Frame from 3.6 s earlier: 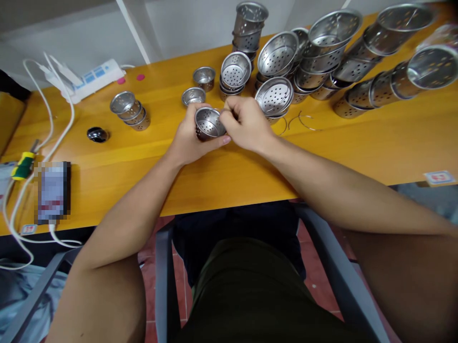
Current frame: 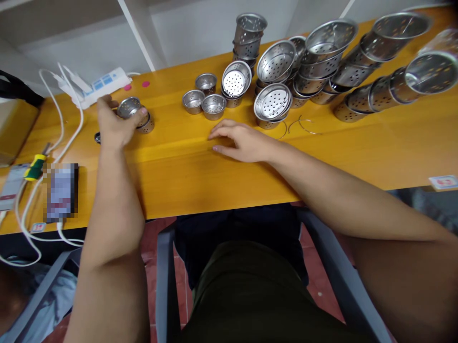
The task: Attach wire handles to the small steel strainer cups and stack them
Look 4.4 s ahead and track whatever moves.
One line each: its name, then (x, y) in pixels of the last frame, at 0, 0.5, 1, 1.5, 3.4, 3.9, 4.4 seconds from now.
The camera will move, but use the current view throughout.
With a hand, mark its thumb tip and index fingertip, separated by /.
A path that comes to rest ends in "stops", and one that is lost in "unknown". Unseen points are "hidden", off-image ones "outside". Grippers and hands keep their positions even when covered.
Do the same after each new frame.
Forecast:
small perforated steel cup: (130, 110) (153, 109) (174, 109) (194, 109) (192, 118) stops
small perforated steel cup: (142, 120) (162, 119) (184, 119) (208, 118) (163, 118) stops
small perforated steel cup: (147, 127) (169, 127) (193, 126) (218, 126) (213, 147) stops
thin curved wire handle: (303, 127) (303, 127) (303, 127) (303, 127) (293, 135) (296, 140) (259, 120)
right hand: (212, 150)/(206, 144) (213, 150)/(208, 145) (212, 150)/(207, 146) (199, 146)/(200, 110) (298, 138)/(288, 134) (302, 146)/(303, 145) (288, 126)/(287, 120)

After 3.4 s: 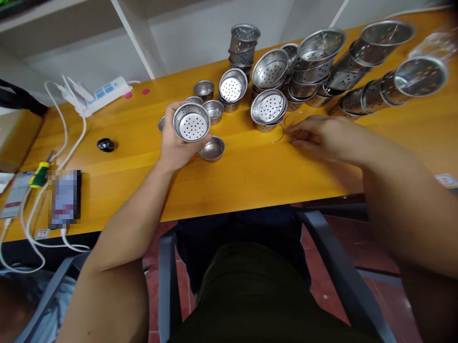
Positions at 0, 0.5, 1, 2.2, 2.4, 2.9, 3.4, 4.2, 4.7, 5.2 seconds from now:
small perforated steel cup: (192, 124) (195, 125) (194, 123) (203, 131) (198, 126) (202, 126) (203, 127) (206, 131) (203, 129) (200, 129)
thin curved wire handle: (291, 137) (294, 142) (256, 124) (216, 113) (216, 106) (213, 116) (213, 116) (209, 122) (206, 125) (204, 135)
left hand: (207, 147)/(184, 107) (212, 149)/(190, 108) (211, 151)/(186, 105) (217, 159)/(204, 110) (215, 152)/(194, 110) (217, 148)/(199, 111) (217, 148)/(199, 111) (221, 151)/(208, 116) (213, 146)/(204, 114) (213, 152)/(201, 115)
right hand: (296, 140)/(287, 136) (300, 148)/(302, 147) (284, 130)/(283, 125) (201, 115)/(208, 116) (207, 106)/(212, 107) (206, 120)/(206, 113) (210, 119)/(206, 114) (206, 115)/(206, 121) (200, 122)/(207, 124) (205, 144)/(212, 131)

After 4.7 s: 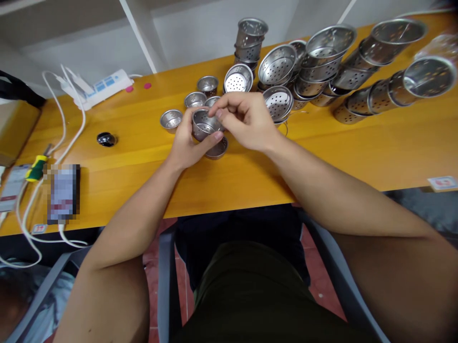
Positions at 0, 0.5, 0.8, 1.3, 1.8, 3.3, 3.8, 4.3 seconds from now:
small perforated steel cup: (206, 125) (203, 125) (203, 123) (203, 124) (202, 124) (201, 119) (175, 109) (159, 103)
small perforated steel cup: (218, 149) (218, 149) (218, 149) (218, 149) (218, 149) (218, 149) (218, 149) (208, 147)
thin curved wire handle: (210, 120) (208, 130) (207, 129) (208, 130) (207, 131) hidden hidden hidden
left hand: (216, 142)/(207, 110) (216, 148)/(204, 111) (216, 141)/(203, 110) (216, 146)/(205, 110) (215, 146)/(205, 110) (211, 140)/(198, 101) unknown
right hand: (204, 117)/(210, 120) (210, 139)/(216, 127) (205, 138)/(215, 127) (208, 138)/(216, 129) (207, 140)/(216, 129) (211, 137)/(200, 127) (214, 135)/(207, 132) (222, 143)/(209, 141)

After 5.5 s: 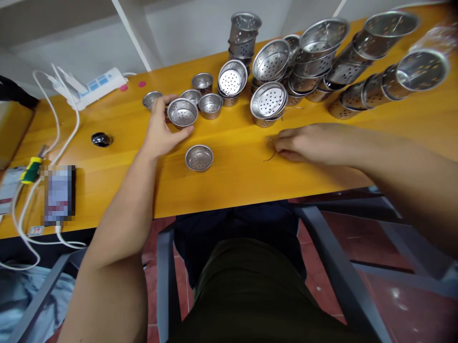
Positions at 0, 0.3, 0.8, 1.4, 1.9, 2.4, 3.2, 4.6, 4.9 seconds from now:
small perforated steel cup: (182, 113) (185, 115) (187, 114) (189, 116) (187, 114) (198, 118) (200, 121) (191, 120) (185, 116)
thin curved wire handle: (269, 151) (266, 156) (262, 154) (263, 157) (255, 134) (203, 105) (202, 113) (196, 126) hidden
left hand: (193, 132)/(177, 100) (196, 132)/(179, 99) (196, 133)/(184, 101) (197, 134)/(185, 103) (194, 136)/(183, 101) (205, 144)/(193, 105) (212, 147)/(201, 107) (203, 139)/(195, 105) (201, 133)/(190, 101)

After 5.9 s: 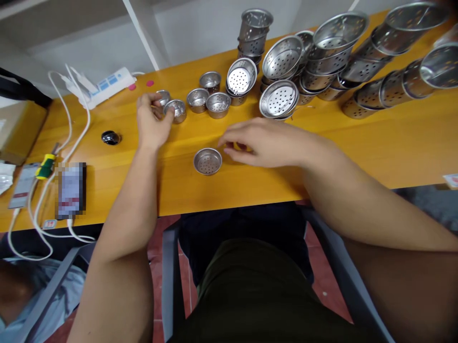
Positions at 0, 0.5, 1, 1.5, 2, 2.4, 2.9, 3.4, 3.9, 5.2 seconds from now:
small perforated steel cup: (208, 161) (208, 158) (210, 151) (206, 130) (205, 123) (200, 125) (207, 124) (203, 121) (210, 128) (213, 132)
thin curved wire handle: (292, 117) (292, 117) (304, 124) (306, 138) (240, 122) (220, 112) (223, 112) (228, 133) (230, 129) (220, 121)
left hand: (179, 106)/(164, 100) (205, 178)/(212, 152) (208, 168)/(213, 146) (211, 153)/(210, 116) (218, 141)/(206, 110) (219, 140)/(203, 107) (228, 141)/(211, 103) (223, 133)/(202, 108) (224, 150)/(209, 115) (226, 151)/(217, 122)
right hand: (229, 153)/(230, 157) (308, 120)/(298, 108) (307, 121)/(304, 125) (311, 144)/(316, 140) (222, 113)/(224, 111) (209, 107)/(210, 111) (208, 110)/(207, 109) (208, 111)/(205, 109) (208, 109)/(214, 107) (208, 113)/(210, 119)

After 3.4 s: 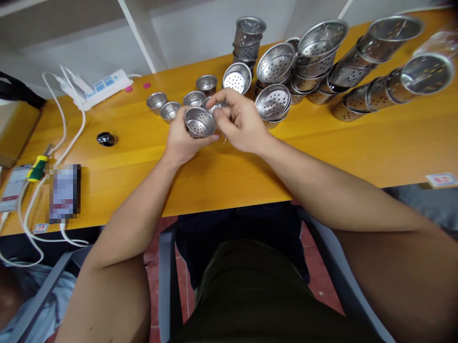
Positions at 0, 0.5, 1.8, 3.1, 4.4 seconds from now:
small perforated steel cup: (200, 123) (207, 129) (210, 134) (198, 123) (199, 124)
thin curved wire handle: (224, 134) (227, 131) (217, 123) (206, 118) hidden
left hand: (220, 135)/(199, 110) (220, 151)/(206, 117) (223, 152)/(213, 124) (211, 142)/(197, 110) (216, 143)/(198, 110)
right hand: (205, 113)/(202, 111) (204, 111)/(210, 109) (205, 115)/(207, 121) (206, 131)/(206, 116) (211, 141)/(194, 134)

